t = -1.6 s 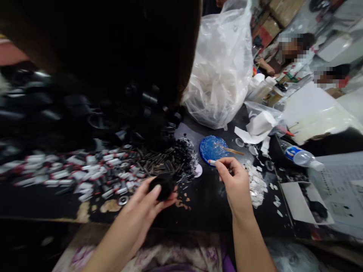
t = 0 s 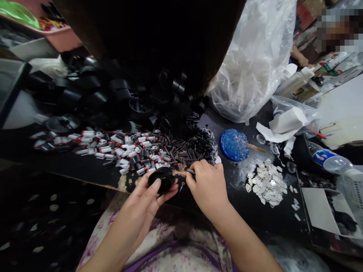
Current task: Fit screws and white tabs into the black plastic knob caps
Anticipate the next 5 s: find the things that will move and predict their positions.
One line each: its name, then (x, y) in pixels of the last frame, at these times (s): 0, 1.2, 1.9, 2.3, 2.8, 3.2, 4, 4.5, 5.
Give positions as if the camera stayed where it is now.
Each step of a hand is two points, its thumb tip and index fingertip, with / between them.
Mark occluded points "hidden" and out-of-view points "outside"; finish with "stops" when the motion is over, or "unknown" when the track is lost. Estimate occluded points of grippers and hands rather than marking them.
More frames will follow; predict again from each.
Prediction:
black plastic knob cap: (162, 181) (178, 191) (165, 183) (174, 189) (180, 184) (185, 180) (193, 183) (195, 186) (184, 157)
small dark red-handled screwdriver: (191, 172) (205, 196) (196, 188) (202, 192) (216, 182) (212, 187) (209, 193) (214, 196) (237, 184)
small metal screw: hidden hidden hidden hidden hidden (200, 182) (194, 181) (195, 184) (183, 156)
left hand: (162, 177)/(165, 173) (180, 185)/(182, 181) (167, 177)/(172, 175) (173, 183)/(178, 177) unknown
right hand: (189, 172)/(192, 172) (186, 190)/(188, 191) (195, 193)/(186, 182) (190, 192)/(186, 200) (210, 182)/(206, 181) (202, 184)/(202, 186) (202, 185)/(197, 189) (218, 190)/(214, 188) (235, 184)/(233, 179)

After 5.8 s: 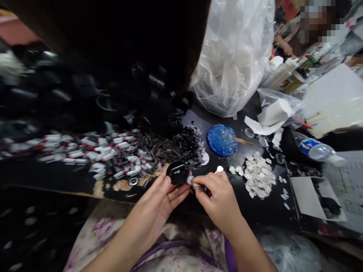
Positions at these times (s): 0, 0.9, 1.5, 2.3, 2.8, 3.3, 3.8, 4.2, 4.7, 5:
black plastic knob cap: (178, 173) (176, 178) (157, 186) hidden hidden hidden hidden hidden hidden hidden
black plastic knob cap: hidden hidden hidden hidden (139, 190) (120, 159) (106, 172) (115, 176) (107, 170) (103, 170)
small dark red-handled screwdriver: (202, 188) (191, 196) (175, 205) (176, 193) (159, 188) (147, 155) (146, 155) (154, 174) (146, 145) (147, 144)
flat white tab: (190, 180) (180, 183) (161, 191) hidden hidden hidden hidden hidden hidden hidden
small white and red insert: hidden hidden hidden hidden hidden hidden hidden (137, 168) (132, 163) (129, 165)
left hand: (170, 174)/(175, 169) (173, 187)/(174, 177) (153, 194)/(151, 191) (106, 112)/(113, 114) (128, 197)/(137, 184) (117, 159)/(118, 153) (106, 171)/(107, 163) (116, 173)/(119, 170) (113, 169)/(106, 165) (108, 170)/(101, 167)
right hand: (198, 185)/(192, 185) (187, 187)/(180, 189) (162, 203)/(156, 211) (161, 189)/(158, 194) (144, 193)/(142, 187) (148, 157)/(149, 158) (148, 156)/(149, 156) (142, 172)/(139, 171) (143, 146)/(150, 144) (148, 145)/(150, 144)

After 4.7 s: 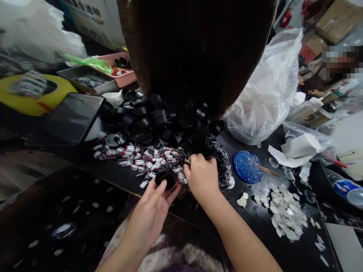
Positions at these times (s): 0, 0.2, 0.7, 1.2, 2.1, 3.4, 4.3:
black plastic knob cap: (165, 180) (162, 179) (175, 183) (192, 196) (200, 193) (209, 222) (193, 192)
small dark red-handled screwdriver: (188, 162) (188, 161) (210, 185) (223, 199) (267, 181) (240, 218) (218, 197)
small white and red insert: (180, 177) (178, 177) (191, 182) (209, 193) (255, 174) (221, 222) hidden
left hand: (168, 179)/(165, 175) (164, 179)/(161, 176) (174, 185)/(176, 180) (195, 193)/(188, 182) (203, 191)/(199, 186) (212, 213)/(212, 211) (193, 188)/(196, 184)
right hand: (186, 163)/(190, 162) (190, 163)/(190, 162) (198, 182)/(195, 181) (214, 194)/(216, 195) (259, 175)/(258, 178) (223, 219)/(218, 224) (208, 194)/(209, 193)

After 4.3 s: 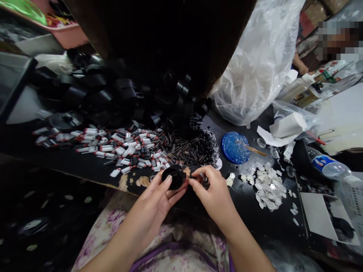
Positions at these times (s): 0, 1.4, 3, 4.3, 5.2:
black plastic knob cap: (174, 178) (177, 190) (176, 188) (190, 180) (192, 183)
small dark red-handled screwdriver: (203, 181) (205, 198) (216, 177) (207, 193) (241, 178)
left hand: (173, 174)/(178, 169) (177, 183)/(180, 177) (174, 186)/(174, 175) (191, 188)/(188, 177) (189, 182)/(192, 174)
right hand: (192, 178)/(193, 177) (189, 191)/(188, 192) (213, 174)/(210, 175) (200, 185)/(195, 187) (236, 174)/(233, 173)

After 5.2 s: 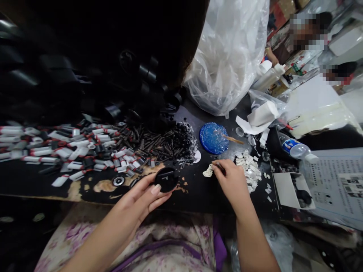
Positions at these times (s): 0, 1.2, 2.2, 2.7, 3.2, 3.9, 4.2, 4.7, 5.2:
black plastic knob cap: (166, 180) (159, 176) (161, 180) (144, 190) hidden hidden hidden hidden hidden
black plastic knob cap: hidden hidden hidden hidden hidden (145, 187) (139, 194) (133, 201) (127, 164)
small dark red-handled screwdriver: (220, 168) (177, 194) (181, 197) (162, 207) (156, 207) (174, 186) (160, 192) (163, 197) (155, 164)
flat white tab: (210, 168) (164, 182) (166, 184) (146, 193) hidden hidden hidden hidden hidden
small metal screw: (167, 178) (151, 176) hidden hidden hidden hidden hidden hidden hidden
left hand: (161, 180)/(166, 170) (157, 184)/(157, 177) (160, 189)/(159, 182) (146, 194)/(138, 188) (82, 172)/(94, 156) (136, 201)/(147, 178) (129, 210)/(143, 194) (125, 213)/(133, 187) (124, 163)/(128, 155)
right hand: (215, 165)/(213, 164) (167, 187)/(162, 190) (168, 190)/(164, 192) (144, 203)/(141, 208) (141, 203)/(135, 208) (155, 189)/(160, 182) (144, 194)/(140, 176) (145, 204)/(140, 194) (151, 168)/(154, 162)

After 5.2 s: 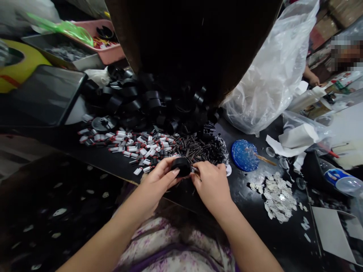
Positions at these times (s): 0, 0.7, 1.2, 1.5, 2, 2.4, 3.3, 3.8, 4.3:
black plastic knob cap: (181, 167) (183, 181) (176, 174) (177, 171) (180, 173) (186, 180) (197, 183) (203, 184) (209, 184)
small dark red-handled screwdriver: (195, 170) (208, 189) (208, 174) (206, 172) (209, 188) (214, 189) (257, 164) (269, 177) (241, 188)
small white and red insert: hidden (198, 184) (190, 177) (189, 174) (197, 179) (199, 182) (253, 162) (250, 167) (222, 180)
left hand: (181, 166)/(181, 159) (181, 179)/(184, 172) (175, 171)/(176, 165) (177, 169)/(178, 163) (181, 173)/(183, 171) (185, 179)/(185, 171) unknown
right hand: (192, 173)/(194, 168) (198, 186)/(191, 177) (207, 173)/(203, 171) (205, 173)/(206, 175) (202, 185)/(198, 183) (202, 184)/(198, 179) (253, 162)/(254, 163) (255, 168)/(253, 172) (228, 182)/(227, 186)

